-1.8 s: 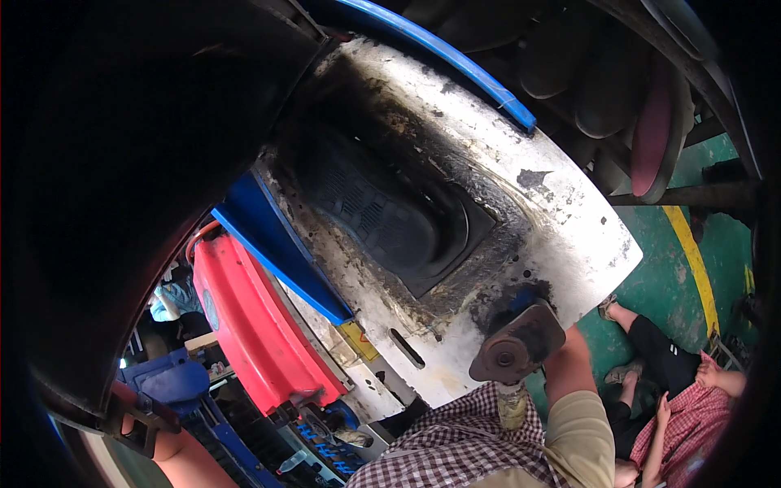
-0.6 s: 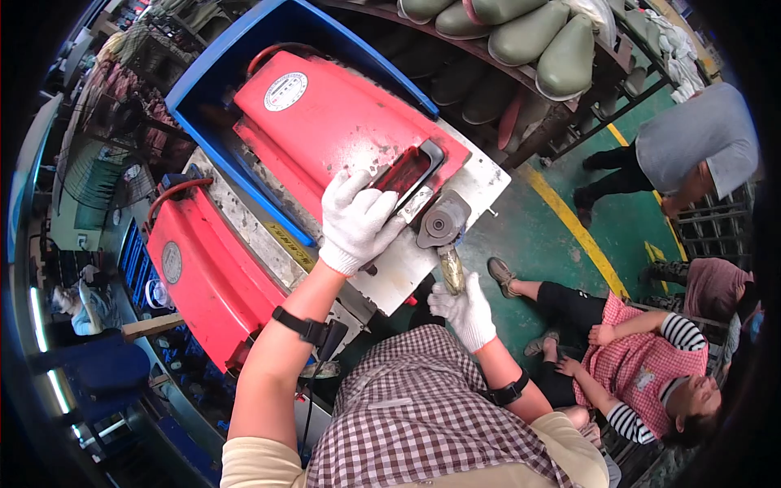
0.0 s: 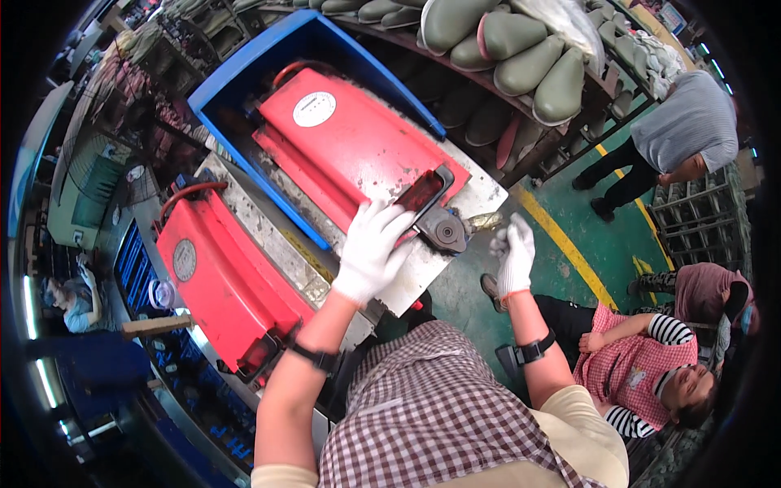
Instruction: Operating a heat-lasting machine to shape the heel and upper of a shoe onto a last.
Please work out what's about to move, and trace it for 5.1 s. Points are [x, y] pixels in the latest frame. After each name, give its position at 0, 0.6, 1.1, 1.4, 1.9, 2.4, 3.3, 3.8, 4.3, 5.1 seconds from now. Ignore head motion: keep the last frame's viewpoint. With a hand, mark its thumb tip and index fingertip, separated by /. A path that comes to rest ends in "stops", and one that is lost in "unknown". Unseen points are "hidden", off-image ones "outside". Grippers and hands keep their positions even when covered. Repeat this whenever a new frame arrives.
red press lid with gray label: [226, 283] [226, 283] [237, 280] [240, 280] [222, 299] [176, 285] hidden hidden hidden [156, 359]
black shoe on green last: hidden hidden hidden hidden hidden [235, 273] [252, 419] [233, 423] stops
black shoe on green last: hidden hidden hidden hidden hidden hidden hidden hidden [317, 469] [233, 386]
left hand: [406, 245]/[409, 215] [286, 346]/[275, 333] [303, 325]/[295, 326] [306, 323]/[297, 323] [247, 338]/[241, 325] [173, 361]/[151, 358] [256, 420]/[254, 417] [257, 426]/[251, 440] [308, 475]/[310, 466] [273, 403]/[269, 376]
right hand: [513, 224]/[511, 215] [443, 263]/[438, 262] [337, 349]/[344, 342] [329, 361]/[340, 372] [322, 375]/[336, 372] [263, 307]/[247, 268] [298, 351]/[285, 339] [299, 346]/[289, 339] [305, 341]/[300, 335] [275, 394]/[253, 357]

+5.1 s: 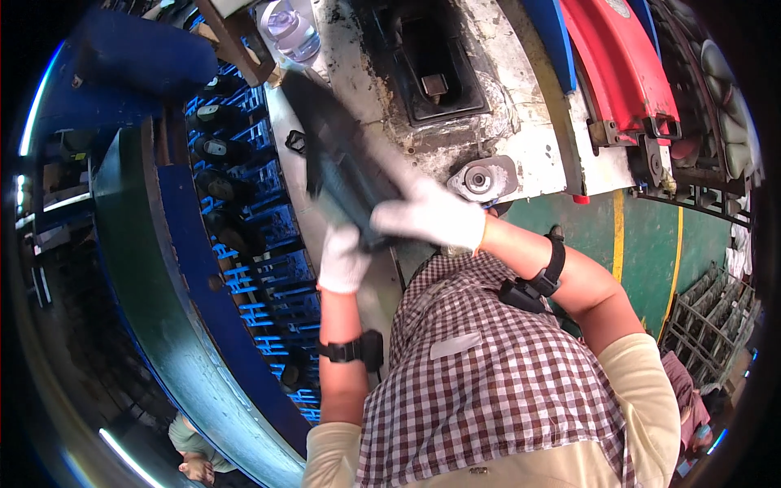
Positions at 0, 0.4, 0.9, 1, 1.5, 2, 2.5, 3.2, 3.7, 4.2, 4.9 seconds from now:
red press lid with gray label: [232, 18] [232, 18] outside outside [427, 45] [421, 41] [440, 22] stops
silver cam latch with brass handle: [476, 189] [476, 189] [476, 189] [476, 189] [462, 208] [502, 205] [528, 203] stops
black shoe on green last: [342, 159] [417, 42] [424, 70] [424, 70] hidden hidden hidden hidden hidden hidden hidden
left hand: [348, 231]/[352, 188] [157, 115]/[77, 125] unknown
right hand: [384, 215]/[373, 142] [406, 67]/[428, 25] [480, 94]/[487, 69] [519, 146]/[515, 142] [449, 232]/[432, 219] [514, 196]/[504, 199] [656, 164]/[656, 164] stops

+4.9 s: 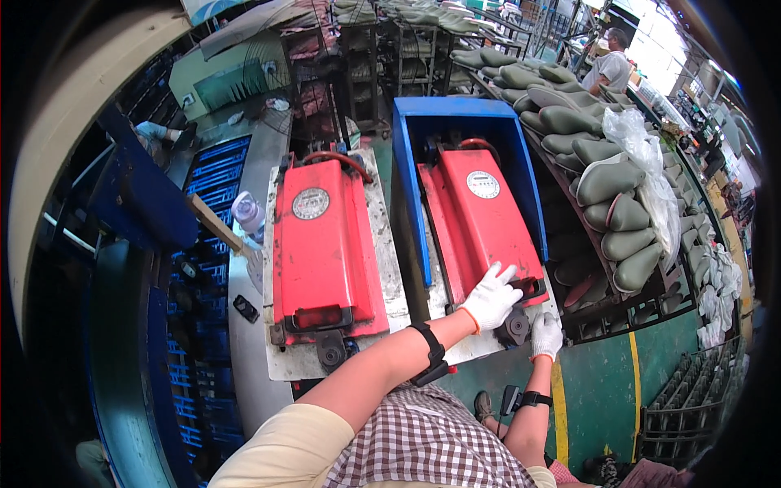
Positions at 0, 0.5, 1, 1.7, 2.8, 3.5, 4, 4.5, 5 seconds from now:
red press lid with white label: [484, 226] [484, 226] [484, 226] [502, 207] [522, 140] stops
dark cam latch with brass handle: [525, 327] [524, 328] [521, 327] [516, 330] [507, 339] stops
black shoe on green last: hidden hidden hidden hidden [389, 339] [275, 347] [211, 384] [193, 358] [193, 358]
left hand: [507, 307]/[511, 296] [505, 308]/[515, 296] [503, 306]/[510, 296] [539, 267]/[548, 245] [355, 310]/[345, 280] [247, 366]/[280, 349] [208, 374]/[212, 375] [217, 398]/[208, 405] [199, 443]/[209, 440]
right hand: [541, 313]/[542, 319] [540, 314]/[540, 319] [540, 314]/[539, 319] [513, 332]/[521, 320] [447, 345]/[420, 338] [289, 355]/[289, 343] [383, 351]/[379, 333] [387, 350]/[384, 333] [391, 348]/[391, 331]

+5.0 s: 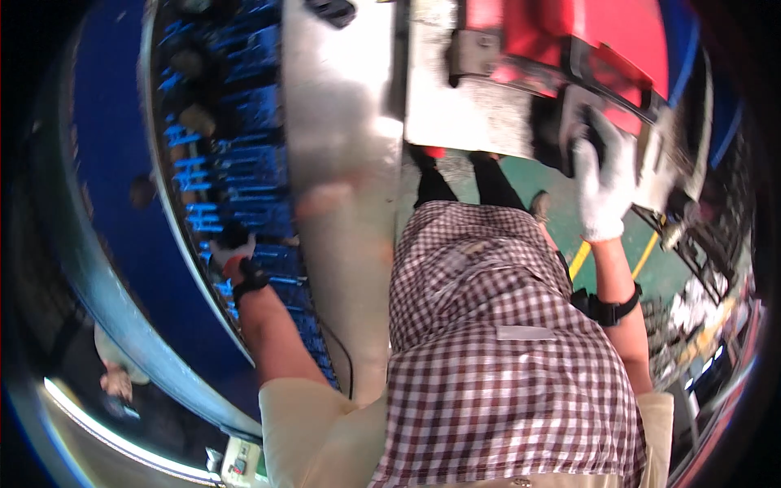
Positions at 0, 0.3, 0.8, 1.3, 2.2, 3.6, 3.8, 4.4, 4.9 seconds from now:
red press lid with gray label: [574, 43] [574, 43] [574, 43] [574, 43] [574, 43] [574, 43] outside outside outside
silver cam latch with brass handle: [580, 137] [580, 137] [580, 137] [580, 137] [580, 137] [580, 137] [580, 137] [519, 124] [514, 137]
black shoe on green last: [233, 235] [237, 245] [358, 144] hidden hidden hidden hidden hidden hidden
left hand: [209, 234]/[221, 221] [221, 252]/[231, 236] [348, 317]/[351, 155] unknown
right hand: [584, 142]/[595, 115] [570, 141]/[587, 116] [585, 203]/[605, 120] [703, 129]/[719, 112] [708, 201]/[712, 195] [639, 215]/[632, 213] [595, 161]/[584, 142] [512, 136]/[511, 115] [494, 158]/[495, 162]

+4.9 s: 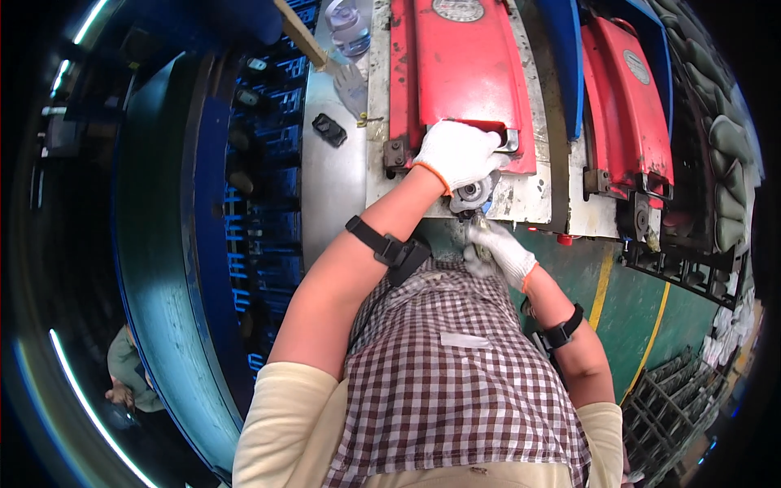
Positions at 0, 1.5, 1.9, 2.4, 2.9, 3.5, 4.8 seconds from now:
red press lid with gray label: [464, 73] [490, 5] stops
black shoe on green last: hidden [499, 137] [479, 213] [451, 206] [370, 186] [251, 213] [261, 189]
left hand: [503, 161]/[482, 152] [411, 133]/[398, 96] [448, 194]/[433, 141] [395, 162]/[388, 132] [338, 192]/[371, 180] [254, 205]/[234, 218] [335, 231]/[363, 205]
right hand: [468, 229]/[471, 235] [544, 152]/[517, 129] [538, 239]/[509, 212] [522, 213]/[486, 208] [394, 199]/[390, 172] [487, 178]/[485, 175] [410, 220]/[411, 166]

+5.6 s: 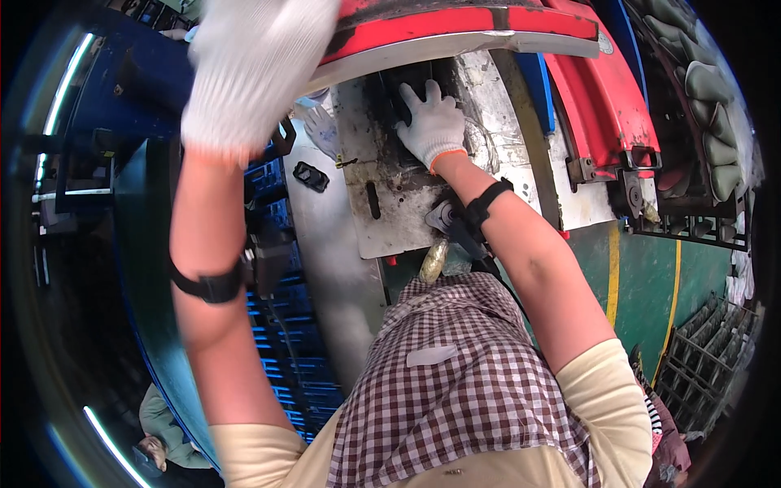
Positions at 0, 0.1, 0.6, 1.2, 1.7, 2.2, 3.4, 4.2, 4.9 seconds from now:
red press lid with gray label: [445, 27] [432, 26] [426, 75] [418, 87] stops
dark cam latch with brass handle: [639, 201] [639, 201] [639, 201] [639, 201] [627, 200] [619, 203] stops
silver cam latch with brass handle: [441, 234] [441, 234] [441, 234] [458, 233] [448, 214] stops
left hand: outside outside [477, 132]/[453, 132] [461, 183]/[441, 176] [561, 178]/[567, 155] [624, 178]/[643, 167] [619, 172]/[636, 162] stops
right hand: [405, 128]/[406, 89] [405, 127]/[411, 88] [493, 246]/[489, 243] [458, 253]/[449, 262] [641, 191]/[640, 194] [633, 193]/[631, 197] [638, 192]/[634, 200] stops

